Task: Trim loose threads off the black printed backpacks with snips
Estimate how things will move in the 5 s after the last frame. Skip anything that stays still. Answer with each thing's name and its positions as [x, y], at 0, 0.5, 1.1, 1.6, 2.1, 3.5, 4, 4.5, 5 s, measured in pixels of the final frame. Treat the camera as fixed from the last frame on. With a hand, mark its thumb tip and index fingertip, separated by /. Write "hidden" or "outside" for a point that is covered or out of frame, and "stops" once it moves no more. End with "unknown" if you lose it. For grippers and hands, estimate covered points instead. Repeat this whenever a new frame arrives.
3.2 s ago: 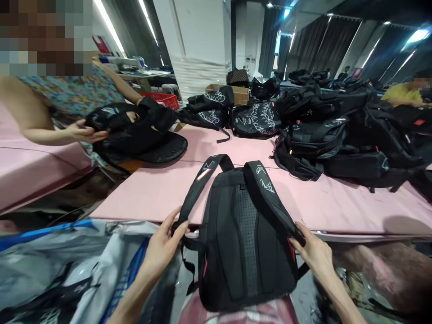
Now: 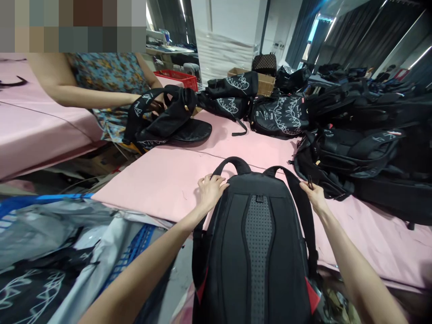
black printed backpack: [255, 254] [255, 253] [264, 278] [262, 294] [269, 304] [264, 294] [266, 297] [268, 297] [274, 291]
small thread snips: [310, 184] [309, 191] [295, 218] [281, 249] [291, 277] hidden hidden hidden [299, 244]
left hand: [225, 183]/[226, 181] [223, 189]/[226, 187] [260, 223]/[267, 219] [272, 222]/[263, 222] [265, 236]/[264, 239] [261, 243]/[262, 236] [268, 239]/[265, 239] [266, 233]/[263, 238] outside/[251, 310]
right hand: [299, 183]/[300, 182] [304, 190]/[304, 189] [286, 217]/[276, 218] [289, 246]/[279, 248] [299, 268]/[282, 261] [273, 243]/[274, 242] [279, 237]/[278, 240] [274, 242]/[274, 242] [294, 247]/[289, 233]

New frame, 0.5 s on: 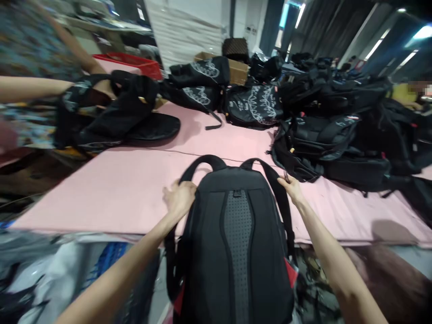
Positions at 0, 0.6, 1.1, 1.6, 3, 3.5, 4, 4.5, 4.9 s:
black printed backpack: [236, 248] [245, 270] [244, 286] [251, 294] [248, 284] [249, 287] [251, 286] [256, 280] [251, 260]
small thread snips: [286, 178] [274, 207] [261, 238] [272, 263] hidden hidden hidden [277, 231] [270, 206]
left hand: [196, 188]/[200, 186] [238, 218]/[246, 213] [251, 214]/[243, 215] [245, 229]/[245, 232] [243, 236]/[244, 229] [249, 231]/[247, 231] [246, 226]/[245, 230] outside/[235, 303] outside/[221, 303]
right hand: [280, 179]/[281, 177] [264, 208]/[254, 209] [268, 234]/[259, 238] [279, 253]/[263, 249] [254, 234]/[255, 233] [259, 228]/[259, 230] [255, 233]/[256, 232] [272, 235]/[268, 222] [267, 210]/[264, 211]

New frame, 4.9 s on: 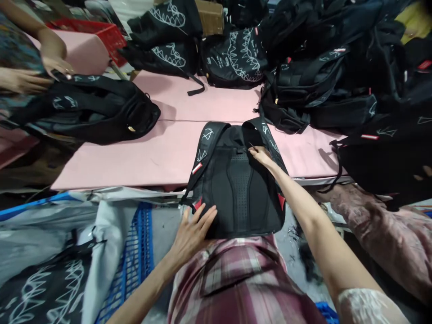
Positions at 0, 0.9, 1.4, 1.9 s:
black printed backpack: [239, 186] [254, 161] [256, 160] [260, 159]
small thread snips: [252, 148] [301, 199] [317, 198] [309, 193]
left hand: [214, 234]/[219, 212] [234, 198]/[235, 186] [276, 197]/[283, 194] [239, 200]/[231, 178]
right hand: [250, 150]/[248, 153] [296, 195]/[294, 198] [308, 194]/[304, 198] [301, 192]/[300, 195]

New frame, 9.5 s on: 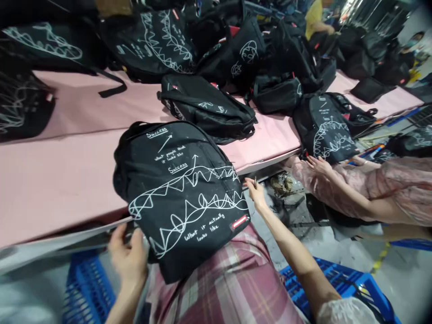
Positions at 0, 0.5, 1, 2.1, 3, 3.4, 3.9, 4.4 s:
small thread snips: [255, 184] [254, 215] [224, 240] [244, 236] [242, 244] [252, 218] [246, 215] [243, 218]
left hand: [141, 227]/[134, 220] [212, 241]/[213, 226] [215, 252]/[217, 236] [231, 224]/[233, 227] [230, 230]/[234, 229] [243, 253]/[246, 247] [236, 250]/[238, 251] [235, 247]/[238, 250]
right hand: [249, 182]/[245, 182] [248, 216]/[248, 220] [225, 244]/[218, 242] [245, 235]/[241, 238] [238, 233]/[237, 243] [251, 223]/[248, 220] [247, 217]/[245, 216] [244, 218]/[243, 219]

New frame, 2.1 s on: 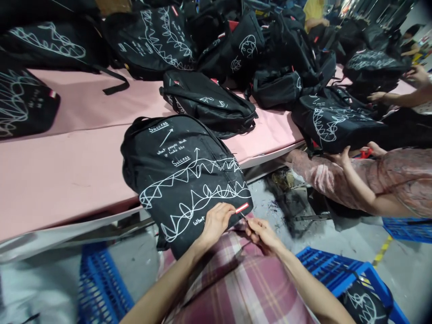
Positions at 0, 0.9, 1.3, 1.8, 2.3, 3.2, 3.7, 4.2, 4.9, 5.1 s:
small thread snips: [246, 221] [244, 229] [254, 205] [248, 203] [245, 206] [263, 206] [257, 209] [269, 199] [234, 189] [239, 205]
left hand: [233, 211]/[236, 214] [233, 216]/[237, 215] [245, 236]/[248, 231] [239, 235]/[241, 236] [238, 232]/[240, 235] [247, 208]/[247, 209] [247, 202]/[246, 208] [246, 219]/[242, 229] [176, 218]/[183, 203] [182, 207]/[186, 196]
right hand: [247, 220]/[244, 224] [240, 219]/[239, 228] [252, 209]/[249, 207] [248, 204]/[246, 204] [245, 205]/[245, 206] [265, 208]/[262, 205] [261, 212]/[257, 209] [267, 203]/[266, 199] [235, 184]/[231, 188] [240, 198]/[238, 204]

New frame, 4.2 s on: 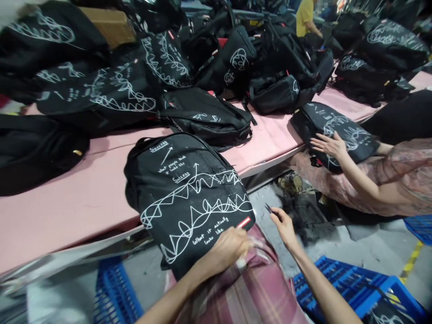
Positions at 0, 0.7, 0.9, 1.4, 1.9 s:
black printed backpack: [189, 198] [187, 204] [188, 203] [187, 197] [177, 200]
small thread snips: [271, 211] [234, 203] [239, 219] [226, 161] [213, 165]
left hand: [245, 236]/[243, 246] [176, 237]/[182, 220] [181, 225]/[186, 213] [208, 176]/[198, 163] [184, 194]/[188, 180]
right hand: [269, 215]/[267, 211] [234, 198]/[231, 202] [240, 212]/[239, 218] [221, 162]/[220, 160] [210, 165]/[211, 156]

